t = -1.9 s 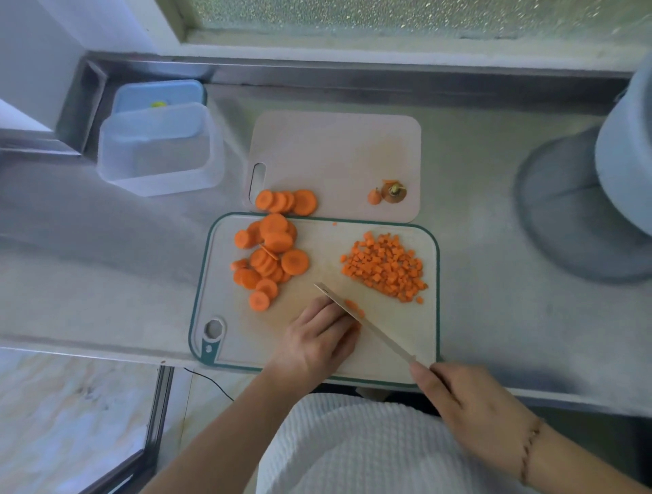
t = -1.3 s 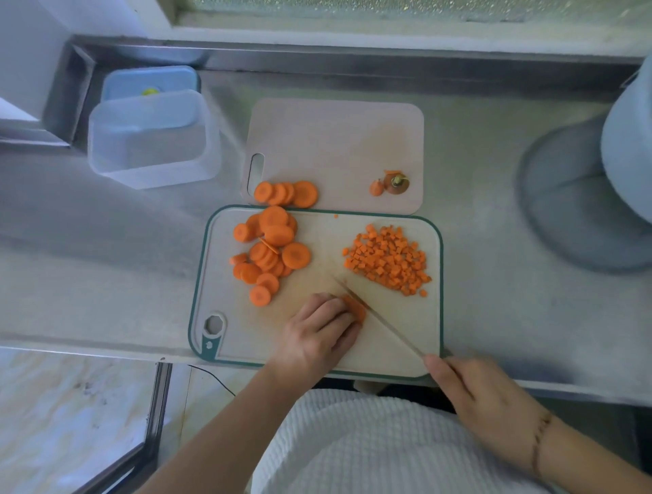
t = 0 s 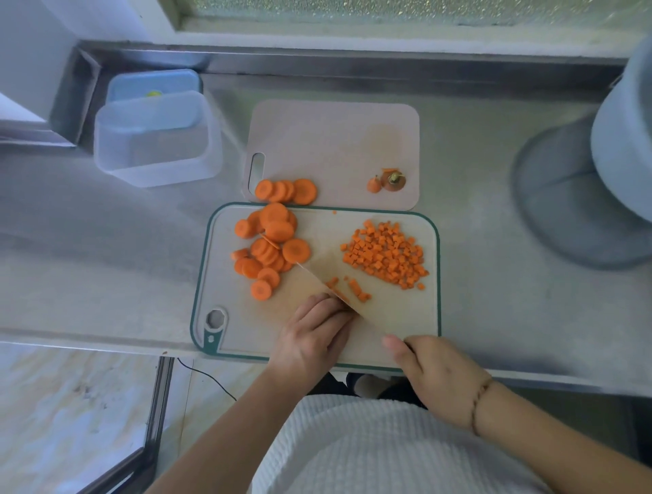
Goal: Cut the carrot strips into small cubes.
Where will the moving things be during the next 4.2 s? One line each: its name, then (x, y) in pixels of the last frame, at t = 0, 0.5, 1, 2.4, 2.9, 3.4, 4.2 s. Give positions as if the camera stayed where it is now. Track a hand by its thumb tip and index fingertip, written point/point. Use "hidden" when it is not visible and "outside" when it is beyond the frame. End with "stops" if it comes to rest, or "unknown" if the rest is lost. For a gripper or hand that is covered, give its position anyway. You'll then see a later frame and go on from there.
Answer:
kitchen cleaver with black handle: (362, 316) (384, 342) (383, 341) (374, 346) (403, 318) (412, 310) (414, 325)
bunch of carrot strips: (340, 305) (339, 306) (341, 310) (347, 295) (367, 284) hidden hidden
left hand: (345, 313)/(347, 308) (343, 316)/(344, 316) (332, 323)/(334, 323) (290, 323)/(290, 300) (311, 290)/(301, 276) (380, 279)/(355, 287) (304, 262)/(306, 249)
right hand: (389, 337)/(418, 374) (414, 363)/(442, 403) (417, 364)/(453, 401) (401, 351)/(435, 396) (432, 337)/(461, 363) (425, 329)/(466, 344) (443, 361)/(459, 373)

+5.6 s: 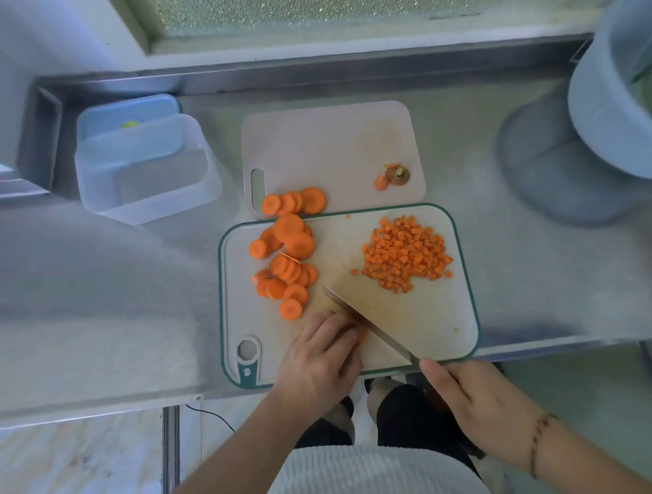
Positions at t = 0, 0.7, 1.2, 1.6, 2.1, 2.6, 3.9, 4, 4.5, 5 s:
kitchen cleaver with black handle: (391, 342) (397, 364) (388, 360) (382, 361) (426, 362) (438, 369) (430, 341) (425, 342) (427, 341) (415, 342)
round carrot slice: (352, 325) (351, 328) (349, 328) (348, 328) (370, 340) (380, 342) (373, 328) stops
left hand: (354, 336)/(356, 328) (346, 338)/(351, 335) (341, 339)/(347, 338) (341, 337)/(347, 339) (268, 323)/(294, 320) (371, 341)/(384, 340) (374, 345)/(373, 316) (370, 338)/(374, 324) (357, 320)/(361, 312) (372, 332)/(369, 324)
right hand: (426, 358)/(457, 402) (437, 391)/(478, 432) (423, 382)/(462, 422) (410, 386)/(452, 427) (475, 405)/(486, 410) (507, 452)/(475, 395) (468, 377)/(479, 412) (460, 376)/(477, 415) (467, 368)/(490, 415) (452, 374)/(465, 420)

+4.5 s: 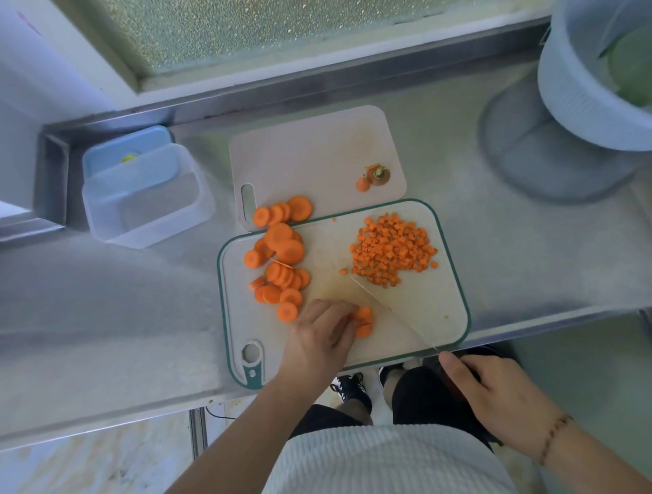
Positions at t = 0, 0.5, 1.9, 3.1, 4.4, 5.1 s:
kitchen cleaver with black handle: (413, 329) (403, 331) (403, 346) (397, 357) (417, 285) (457, 254)
left hand: (349, 316)/(352, 308) (365, 326)/(361, 319) (361, 328)/(364, 326) (355, 331)/(357, 333) (308, 287)/(307, 282) (316, 207)/(310, 197)
right hand: (448, 351)/(478, 394) (435, 358)/(456, 401) (443, 370)/(473, 412) (440, 388)/(479, 425) (446, 288)/(481, 324) (490, 257)/(526, 303)

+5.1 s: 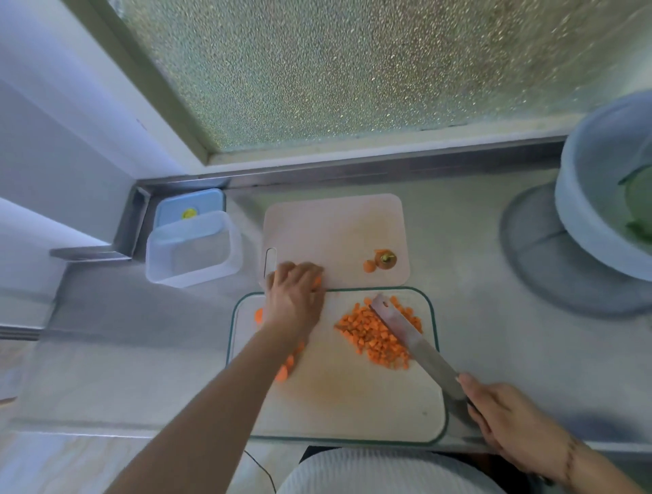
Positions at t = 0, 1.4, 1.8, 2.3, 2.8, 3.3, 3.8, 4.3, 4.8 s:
kitchen cleaver with black handle: (430, 360) (366, 421) (362, 414) (351, 411) (342, 420) (347, 432) (348, 440) (369, 422) (395, 435)
round carrot slice: (316, 280) (340, 388) (339, 387) (335, 381) (334, 382) (336, 385) (337, 382) (336, 387) (341, 390)
left hand: (320, 284)/(319, 272) (342, 402)/(343, 394) (339, 402)/(342, 394) (337, 402)/(339, 396) (333, 403)/(335, 400) (330, 402)/(333, 401) (325, 403)/(327, 404) (326, 408)/(328, 402) (340, 405)/(347, 397)
right hand: (458, 372)/(487, 427) (387, 453)/(407, 493) (381, 428)/(408, 476) (367, 441)/(392, 488) (362, 452)/outside (367, 461)/outside (368, 481)/outside (388, 460)/outside (420, 474)/outside

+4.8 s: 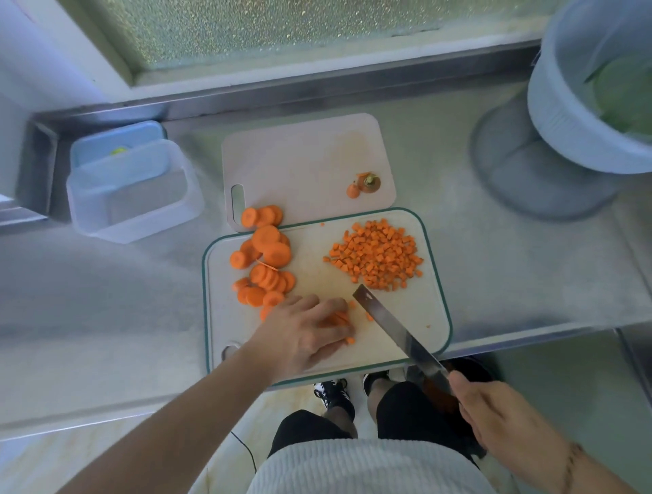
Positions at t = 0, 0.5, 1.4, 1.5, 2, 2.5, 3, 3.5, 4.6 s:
kitchen cleaver with black handle: (412, 347) (409, 314) (399, 324) (396, 328) (381, 319) (374, 335) (382, 331) (355, 312) (364, 337)
round carrot slice: (340, 323) (329, 316) (334, 320) (337, 321) (345, 316) (346, 314) (348, 319) stops
left hand: (345, 334)/(350, 327) (335, 320)/(334, 307) (331, 326)/(329, 303) (335, 329)/(332, 307) (352, 330)/(338, 304) (349, 321)/(350, 313) (347, 325)/(346, 323) (347, 322)/(348, 323) (342, 324)/(345, 323)
right hand: (445, 375)/(484, 426) (432, 326)/(468, 365) (426, 342)/(463, 383) (423, 349)/(456, 391) (412, 348)/(423, 388) (407, 360)/(415, 400) (411, 347)/(436, 398) (381, 333)/(405, 376) (387, 358)/(410, 401)

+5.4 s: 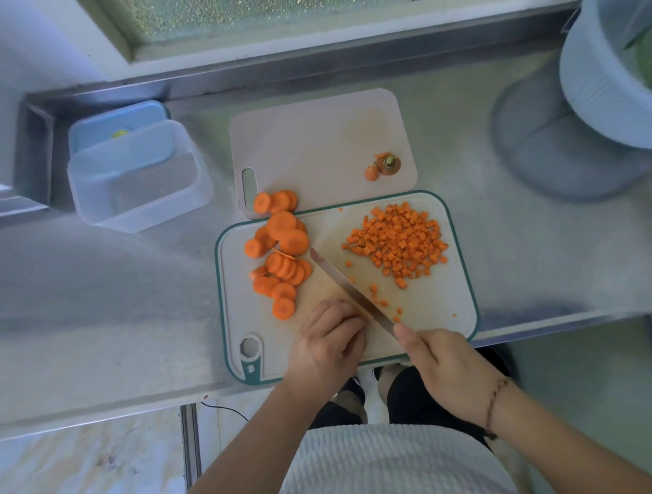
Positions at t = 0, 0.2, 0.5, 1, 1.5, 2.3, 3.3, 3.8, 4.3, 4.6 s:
kitchen cleaver with black handle: (370, 308) (386, 321) (380, 333) (390, 322) (403, 309) (441, 245) (441, 269) (440, 274) (421, 276) (420, 281)
left hand: (359, 319)/(360, 319) (346, 320)/(348, 317) (349, 319)/(352, 317) (339, 316)/(342, 310) (334, 310)/(335, 307) (340, 282)/(361, 277) (409, 241)/(392, 253) (299, 211)/(287, 205) (284, 215)/(275, 199) (299, 233)/(289, 214)
right hand: (397, 326)/(430, 366) (419, 344)/(449, 391) (417, 360)/(448, 401) (424, 343)/(457, 385) (433, 311)/(470, 349) (483, 263)/(487, 270) (486, 296)/(466, 270) (519, 300)/(464, 272) (467, 309)/(458, 289) (454, 299)/(483, 353)

